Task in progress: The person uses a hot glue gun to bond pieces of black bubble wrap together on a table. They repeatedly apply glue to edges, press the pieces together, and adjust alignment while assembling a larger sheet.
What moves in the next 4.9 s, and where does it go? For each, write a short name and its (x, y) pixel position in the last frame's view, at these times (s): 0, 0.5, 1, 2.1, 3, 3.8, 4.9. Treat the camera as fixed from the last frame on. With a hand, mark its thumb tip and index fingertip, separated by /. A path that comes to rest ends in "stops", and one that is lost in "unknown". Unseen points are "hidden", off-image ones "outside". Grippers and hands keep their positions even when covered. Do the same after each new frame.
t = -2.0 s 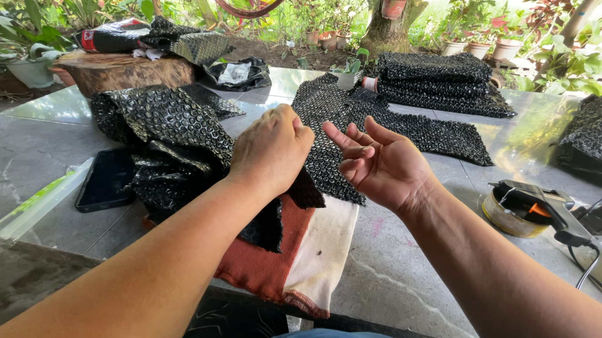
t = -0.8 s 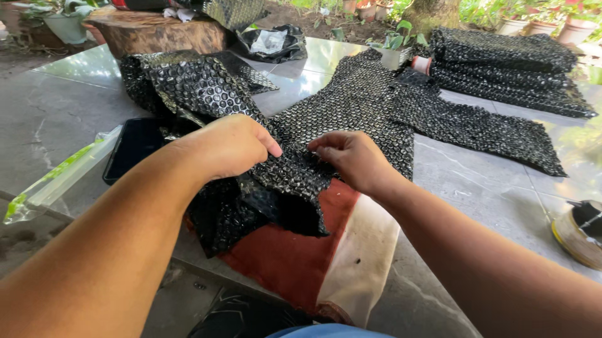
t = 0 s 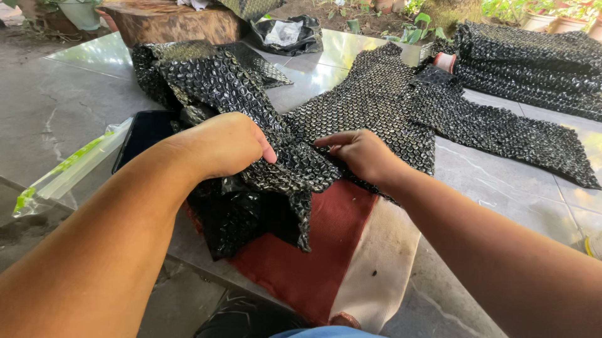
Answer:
folded black bubble wrap piece: (290, 178) (320, 202) (316, 192) (320, 186) (282, 193) (313, 183) (293, 177)
left hand: (254, 151)/(268, 164) (315, 176)/(323, 157) (299, 158)/(296, 144) (264, 119)/(260, 110) (207, 145)/(191, 142) (191, 135)/(187, 136) (381, 197)/(338, 152)
right hand: (336, 151)/(317, 146) (352, 133)/(340, 131) (353, 133)/(345, 146) (354, 183)/(345, 185) (314, 187)/(311, 180) (352, 170)/(344, 167) (459, 152)/(475, 134)

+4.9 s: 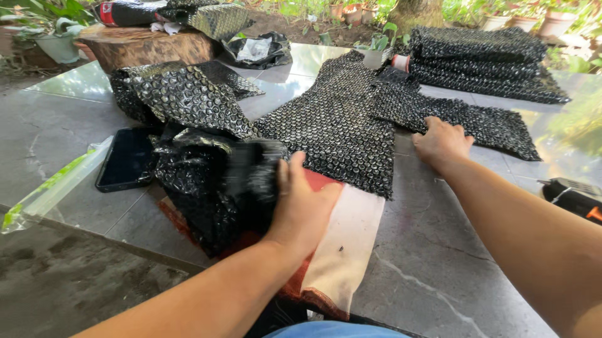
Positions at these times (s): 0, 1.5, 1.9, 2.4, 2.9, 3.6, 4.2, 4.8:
folded black bubble wrap piece: (256, 171) (237, 162) (259, 172) (260, 166) (277, 173) (304, 182) (313, 188) (247, 162)
long black bubble wrap strip: (456, 120) (340, 133) (354, 137) stops
left hand: (337, 180)/(296, 144) (290, 190)/(273, 164) (297, 213)/(294, 210) (204, 108)/(210, 127) (199, 114)/(163, 101) (281, 188)/(283, 159) (297, 131)/(299, 141) (309, 186)/(309, 178)
right hand: (416, 137)/(429, 120) (346, 132)/(339, 124) (295, 196)/(282, 185) (300, 194)/(283, 188) (307, 201)/(300, 196) (308, 197)/(302, 193) (300, 200)/(296, 189) (298, 208)/(292, 195)

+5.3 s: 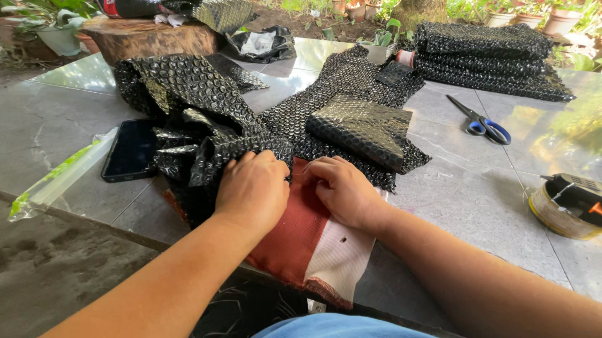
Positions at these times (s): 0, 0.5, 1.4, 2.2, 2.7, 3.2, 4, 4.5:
folded black bubble wrap piece: (235, 155) (232, 149) (264, 169) (264, 169) (264, 169) (264, 169) (272, 179) (266, 144)
long black bubble wrap strip: (362, 131) (362, 131) (362, 131) (362, 131) (362, 131) (362, 131) (359, 126) (360, 154)
left hand: (285, 182)/(284, 176) (280, 186)/(282, 171) (356, 169)/(359, 175) (397, 195)/(394, 199) (405, 178)/(409, 188) (407, 160)/(401, 170) (282, 118)/(272, 109) (333, 134)/(300, 114)
right hand: (320, 188)/(306, 182) (315, 191)/(308, 185) (358, 154)/(356, 163) (410, 165)/(401, 173) (443, 156)/(438, 165) (408, 158)/(400, 148) (378, 155)/(381, 144) (437, 158)/(419, 153)

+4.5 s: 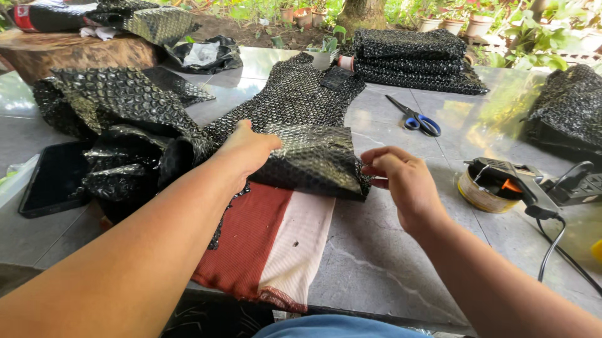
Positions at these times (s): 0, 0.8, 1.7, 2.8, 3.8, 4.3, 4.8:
long black bubble wrap strip: (309, 161) (359, 131) (324, 208) (330, 230) (350, 224) (361, 198) (361, 146)
left hand: (281, 144)/(249, 126) (302, 128)/(290, 108) (286, 151)/(290, 157) (299, 174)/(297, 169) (340, 174)/(333, 169) (348, 140)/(335, 142) (356, 71)/(354, 82)
right hand: (377, 160)/(363, 156) (394, 116)/(383, 121) (398, 165)/(389, 174) (405, 222)/(389, 221) (351, 178)/(349, 174) (359, 149)/(365, 138) (356, 102)/(359, 84)

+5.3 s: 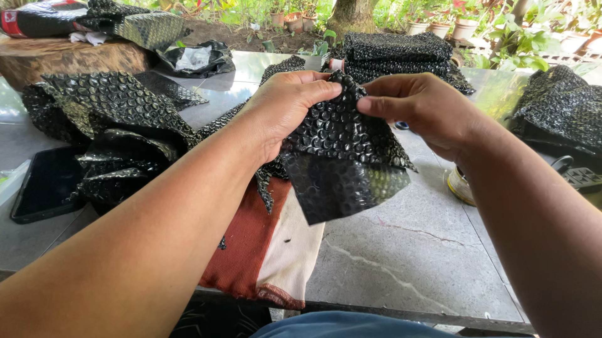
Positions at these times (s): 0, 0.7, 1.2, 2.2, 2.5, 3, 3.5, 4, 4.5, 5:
long black bubble wrap strip: (343, 150) (349, 160) (343, 171) (351, 168) (352, 177) (354, 168) (352, 175) (371, 171) (369, 182) (340, 183)
left hand: (335, 88)/(343, 90) (340, 93)/(332, 95) (335, 104)/(322, 102) (340, 106)/(336, 118) (337, 101)/(334, 118) (339, 103)/(337, 110) (342, 110)/(339, 111) (357, 102)/(358, 103) (370, 95)/(350, 120) (374, 119)/(364, 117)
right hand: (363, 105)/(359, 95) (351, 117)/(368, 107) (344, 119)/(355, 115) (359, 111)/(361, 111) (336, 123)/(349, 120) (361, 124)/(356, 115) (366, 104)/(357, 102) (380, 110)/(373, 111) (385, 104)/(379, 104) (386, 96)/(370, 96)

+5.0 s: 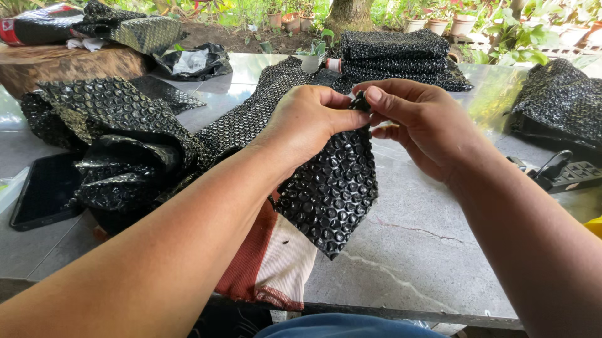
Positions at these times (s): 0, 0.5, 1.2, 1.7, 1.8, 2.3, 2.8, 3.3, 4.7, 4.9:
folded black bubble wrap piece: (218, 161) (218, 161) (218, 161) (218, 161) (218, 161) (218, 161) (178, 212) (157, 225) (170, 178) (170, 178)
long black bubble wrap strip: (334, 183) (332, 202) (330, 208) (329, 219) (325, 219) (325, 234) (282, 203) (240, 201) (228, 182) (233, 177)
left hand: (366, 117)/(357, 117) (370, 140)/(365, 139) (365, 149)/(355, 147) (360, 157)/(350, 157) (358, 156)/(354, 156) (318, 152)/(311, 155) (210, 176)/(227, 169) (190, 148)/(212, 141) (286, 176)/(290, 175) (277, 190)/(277, 189)
right hand: (377, 95)/(361, 95) (365, 112)/(366, 123) (367, 128)/(360, 127) (356, 141)/(357, 149) (356, 135)/(352, 146) (344, 162)/(342, 167) (295, 140)/(289, 142) (253, 155)/(247, 162) (243, 153)/(236, 155) (244, 150)/(236, 152)

